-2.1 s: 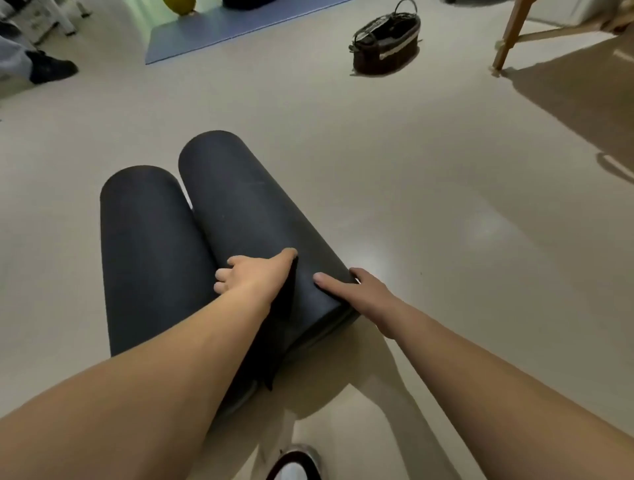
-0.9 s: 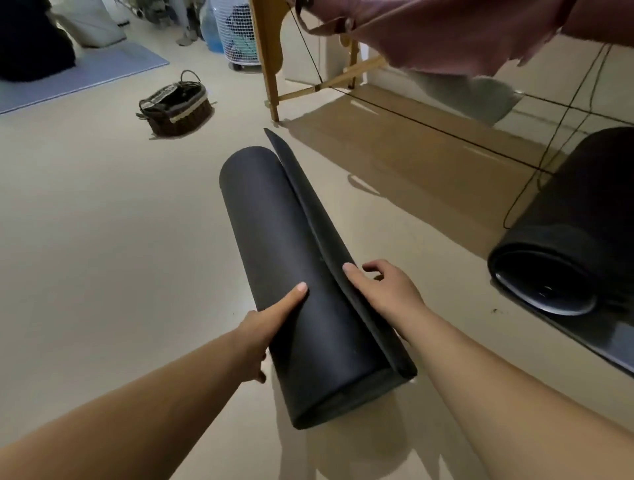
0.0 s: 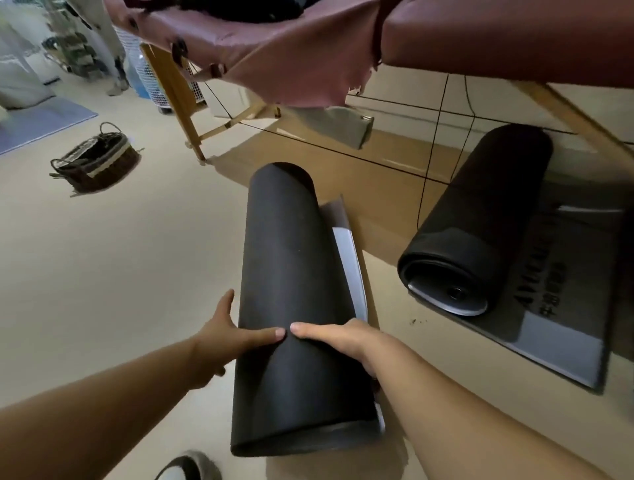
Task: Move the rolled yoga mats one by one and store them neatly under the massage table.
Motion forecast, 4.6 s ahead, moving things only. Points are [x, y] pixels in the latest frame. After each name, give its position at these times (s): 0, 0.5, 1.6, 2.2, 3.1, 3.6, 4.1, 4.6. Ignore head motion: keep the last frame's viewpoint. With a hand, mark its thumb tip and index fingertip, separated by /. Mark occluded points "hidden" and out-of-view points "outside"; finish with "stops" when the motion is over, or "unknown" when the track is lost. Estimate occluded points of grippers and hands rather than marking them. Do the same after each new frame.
rolled black yoga mat: [295, 292] [311, 261] [331, 230] [364, 194] [388, 178] [382, 174] [380, 173] [393, 174]
rolled black yoga mat with lettering: [480, 213] [480, 213] [480, 213] [480, 213] [480, 213] [480, 213] [469, 206] [467, 198]
left hand: [294, 333]/[247, 292] [306, 258]/[286, 232] [306, 292]/[295, 239] [336, 246]/[322, 219] [378, 219]/[361, 188] [342, 217]/[336, 200] [350, 217]/[357, 186] [360, 216]/[374, 190]
right hand: [294, 325]/[337, 328] [336, 261]/[346, 289] [331, 249]/[351, 229] [343, 271]/[356, 229] [388, 239]/[398, 205] [389, 231]/[396, 201] [410, 255]/[414, 233] [410, 242]/[421, 218]

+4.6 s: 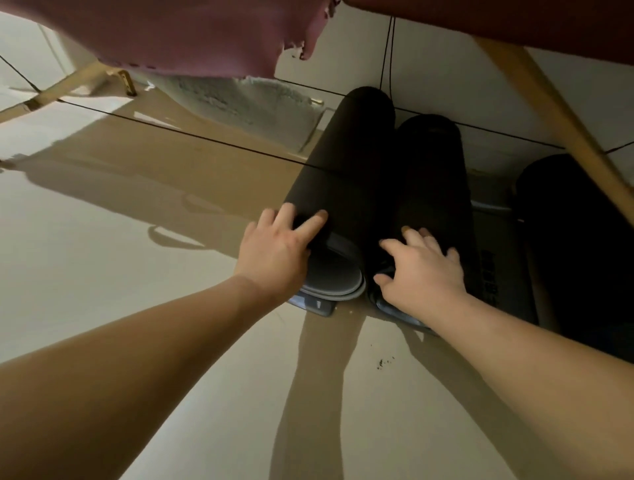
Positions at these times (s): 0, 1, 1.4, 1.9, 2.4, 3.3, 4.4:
rolled black yoga mat: [344, 183] [341, 186] [340, 188] [337, 190] [333, 191] [347, 186] [330, 210]
left hand: [304, 246]/[320, 206] [275, 242]/[284, 198] [274, 247]/[278, 210] [273, 254]/[273, 205] [263, 259]/[280, 222] [305, 266]/[312, 213] outside
right hand: [376, 272]/[380, 237] [334, 255]/[366, 210] [341, 264]/[356, 214] [322, 270]/[332, 201] [318, 279]/[321, 238] [357, 274]/[347, 214] outside

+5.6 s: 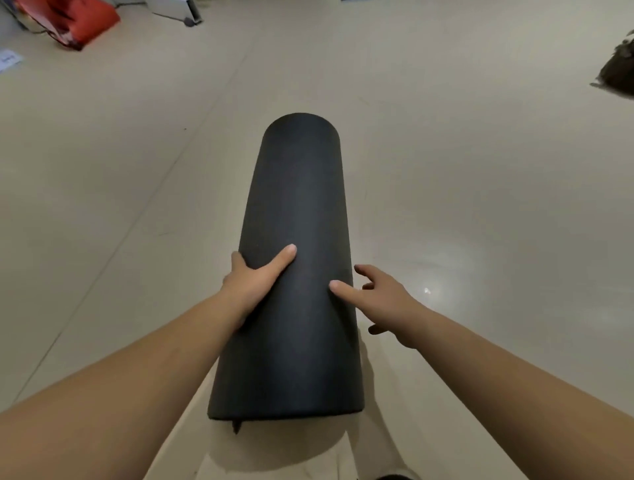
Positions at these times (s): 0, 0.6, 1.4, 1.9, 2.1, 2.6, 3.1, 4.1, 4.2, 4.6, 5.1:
rolled black yoga mat: [295, 257] [451, 255] outside outside outside outside outside hidden hidden hidden hidden
left hand: [299, 242]/[250, 251] [407, 252]/[345, 244] outside outside outside outside outside outside outside outside outside
right hand: [331, 279]/[351, 265] [422, 272]/[457, 233] outside outside outside outside outside outside outside outside outside

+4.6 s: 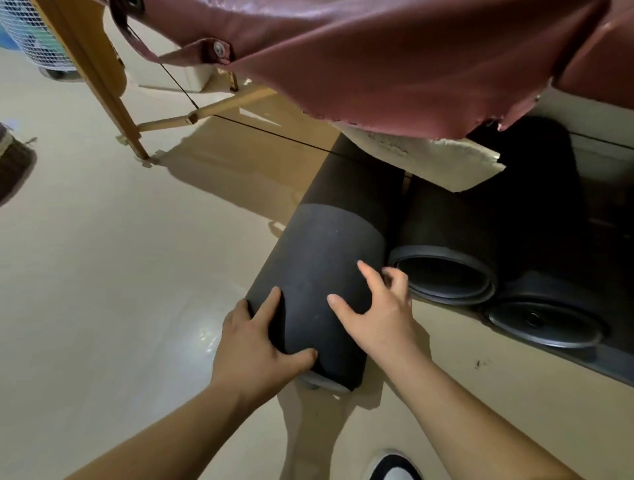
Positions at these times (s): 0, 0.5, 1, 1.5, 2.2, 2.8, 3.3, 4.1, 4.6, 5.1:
rolled black yoga mat: [332, 238] [342, 213] [342, 209] [345, 204] [346, 200] [341, 195] [344, 198] [343, 203] [347, 203] [353, 200]
left hand: [316, 349]/[277, 283] [333, 274]/[305, 222] [331, 266]/[290, 226] [338, 239]/[319, 201] [339, 233]/[321, 201] [320, 231]/[312, 203] [301, 228]/[311, 199] [350, 253]/[337, 221] [310, 229]/[298, 194] [345, 209]/[319, 191]
right hand: [332, 296]/[359, 261] [355, 249]/[388, 234] [349, 299]/[370, 248] [368, 279]/[388, 240] [356, 252]/[369, 222] [353, 247]/[378, 216] [357, 275]/[375, 244] [372, 281]/[379, 276] [367, 240]/[366, 275] [382, 229]/[375, 263]

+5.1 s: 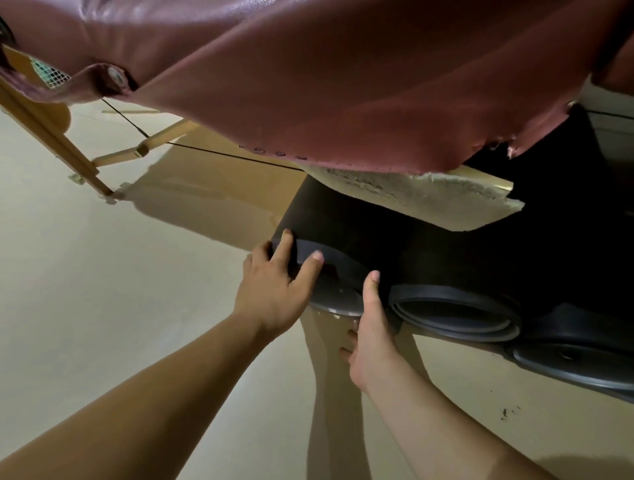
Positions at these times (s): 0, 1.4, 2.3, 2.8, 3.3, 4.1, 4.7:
rolled black yoga mat: [458, 249] [458, 249] [458, 249] [458, 249] [458, 249] [458, 249] [498, 208]
rolled black yoga mat: [337, 223] [345, 193] stops
rolled black yoga mat with lettering: [570, 245] [570, 245] [570, 245] [583, 238] [586, 243] outside outside
left hand: [318, 252]/[289, 226] [338, 313]/[339, 279] [510, 414]/[487, 339] [540, 364]/[519, 298] [589, 351]/[583, 286] outside [591, 334]/[633, 263]
right hand: [368, 268]/[368, 300] [382, 302]/[383, 309] [632, 385]/[627, 353] [607, 362]/outside [630, 355]/outside outside outside

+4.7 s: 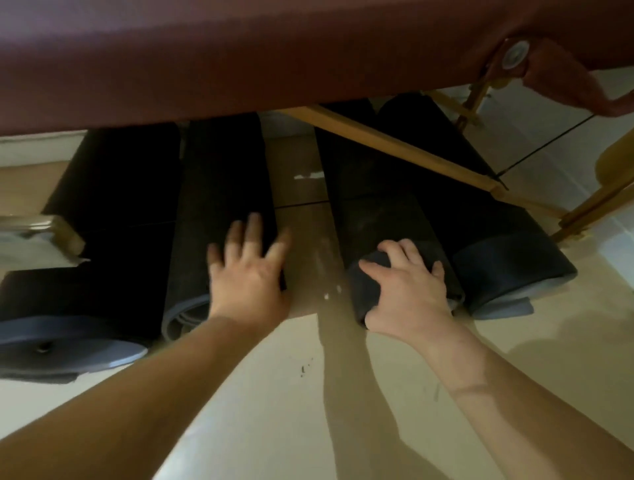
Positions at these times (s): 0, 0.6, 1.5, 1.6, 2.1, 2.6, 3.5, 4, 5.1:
rolled black yoga mat: [223, 208] [239, 204] [282, 209] [283, 213] [271, 212] [280, 213] [279, 214] [287, 214] [287, 214]
rolled black yoga mat: [109, 228] [109, 228] [109, 228] [109, 228] [115, 250] [173, 235] [172, 236] [166, 239] [150, 250]
left hand: [292, 284]/[285, 222] [209, 294]/[210, 236] [251, 335]/[258, 274] [194, 320]/[204, 274] [46, 351]/[52, 266] [140, 308]/[165, 249] [114, 341]/[98, 274] [127, 342]/[96, 272] [140, 326]/[116, 281]
right hand: [368, 310]/[359, 253] [357, 317]/[352, 255] [263, 331]/[247, 268] [244, 335]/[244, 273] [217, 349]/[238, 282] [261, 330]/[243, 273] [197, 321]/[216, 271] [196, 325]/[179, 261] [203, 353]/[187, 310]

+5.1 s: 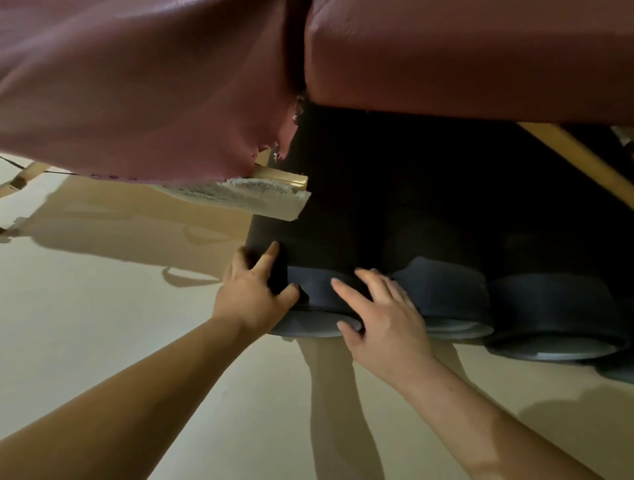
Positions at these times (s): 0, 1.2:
rolled black yoga mat: [319, 218] [337, 216]
left hand: [295, 282]/[279, 237] [400, 329]/[409, 289]
right hand: [342, 322]/[336, 280] [456, 345]/[462, 331]

